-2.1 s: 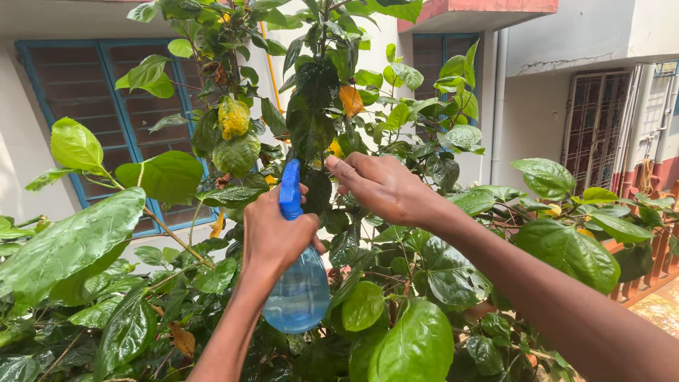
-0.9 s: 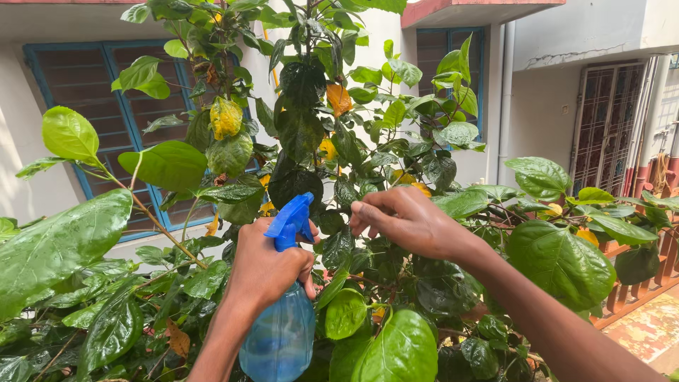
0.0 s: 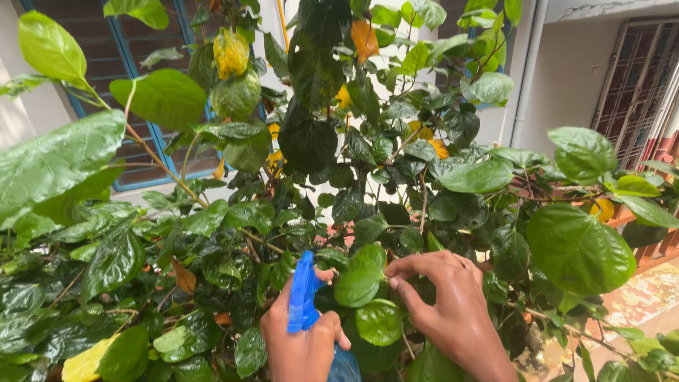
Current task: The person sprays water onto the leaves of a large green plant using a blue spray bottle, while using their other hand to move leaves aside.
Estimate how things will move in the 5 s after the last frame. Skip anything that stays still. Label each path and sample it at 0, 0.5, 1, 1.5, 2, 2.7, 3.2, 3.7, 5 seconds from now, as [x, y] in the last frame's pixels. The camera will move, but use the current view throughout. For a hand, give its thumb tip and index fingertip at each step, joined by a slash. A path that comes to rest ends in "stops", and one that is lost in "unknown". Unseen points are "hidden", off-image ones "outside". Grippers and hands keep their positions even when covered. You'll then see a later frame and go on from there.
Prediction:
blue spray bottle: [320, 348] [331, 359] [321, 376] [315, 369] [313, 363] stops
oval bright green leaf: [361, 276] [367, 281] [369, 284] [363, 269] [364, 268] [361, 270] [362, 270] [362, 270] [360, 254]
left hand: [328, 318]/[326, 269] [343, 320]/[341, 281] [329, 344]/[333, 309] [326, 353]/[336, 319] [318, 346]/[333, 314] [319, 344]/[331, 309] [319, 347]/[334, 312] [320, 341]/[331, 314] [331, 330]/[325, 303]
right hand: [393, 283]/[391, 269] [395, 289]/[394, 278] [398, 293]/[398, 283] [396, 279]/[395, 268] stops

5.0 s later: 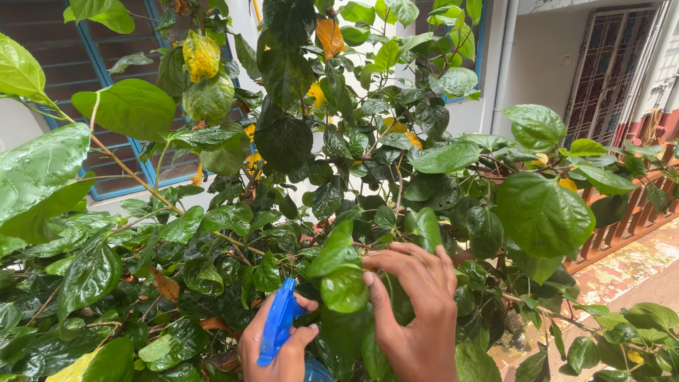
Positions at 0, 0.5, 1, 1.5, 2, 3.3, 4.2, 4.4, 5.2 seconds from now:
blue spray bottle: [294, 358] [281, 353] [287, 363] outside [369, 361] outside outside outside [338, 363]
oval bright green leaf: [333, 249] [322, 241] stops
left hand: [311, 326]/[304, 301] [294, 297]/[289, 295] [288, 303]/[285, 297] [338, 323]/[307, 301] [354, 342]/[306, 290] outside/[259, 311] [261, 344]/[256, 307] [237, 330]/[241, 316] [269, 310]/[259, 285]
right hand: [369, 276]/[369, 263] [339, 327]/[341, 308] [308, 368]/[297, 307] [331, 340]/[312, 304] [348, 356]/[338, 317] [275, 372]/[270, 332] [288, 379]/[280, 324] [305, 375]/[290, 335] [318, 359]/[309, 305]

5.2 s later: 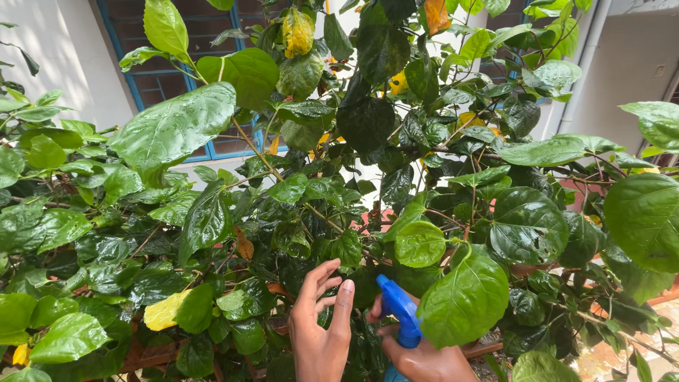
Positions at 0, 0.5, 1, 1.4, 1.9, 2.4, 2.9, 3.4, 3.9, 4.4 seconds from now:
blue spray bottle: [403, 345] [415, 349] [412, 355] [419, 352] [420, 359] [426, 366] [430, 372] [434, 372] [432, 378] [440, 381]
round dark green leaf: [366, 284] [366, 284] [366, 284] [366, 284] [366, 284] [366, 284] [360, 284] [369, 284] [359, 298] [359, 298]
left hand: [348, 283]/[336, 260] [363, 299]/[355, 276] [368, 312]/[353, 289] [372, 310]/[355, 288] [351, 298]/[347, 281] [341, 294]/[342, 275] [345, 300]/[332, 271] [342, 302]/[329, 262] [336, 301]/[321, 281] [349, 317]/[337, 294]
right hand: [383, 338]/[377, 286] [404, 351]/[391, 309] [406, 368]/[391, 321] [409, 370]/[392, 317] [409, 371]/[389, 324] [413, 380]/[394, 345] outside/[398, 348] outside/[401, 344] outside/[402, 356] outside/[408, 360]

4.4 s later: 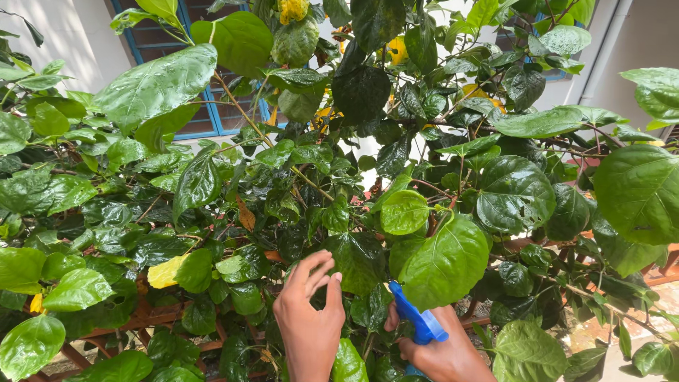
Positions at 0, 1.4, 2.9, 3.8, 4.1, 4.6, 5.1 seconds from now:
blue spray bottle: [421, 338] [453, 362] [385, 360] [372, 371] [373, 370] [373, 365] [373, 363]
left hand: [336, 277]/[326, 256] [356, 287]/[349, 273] [268, 321]/[267, 311] [289, 323]/[283, 305] [288, 323]/[278, 303] [294, 318]/[285, 299] [302, 317]/[290, 295]
right hand: [404, 348]/[393, 319] [429, 359]/[412, 331] [372, 365]/[357, 343] [358, 375]/[345, 357] [362, 375]/[350, 362] [365, 367]/[352, 354] [365, 365]/[350, 355]

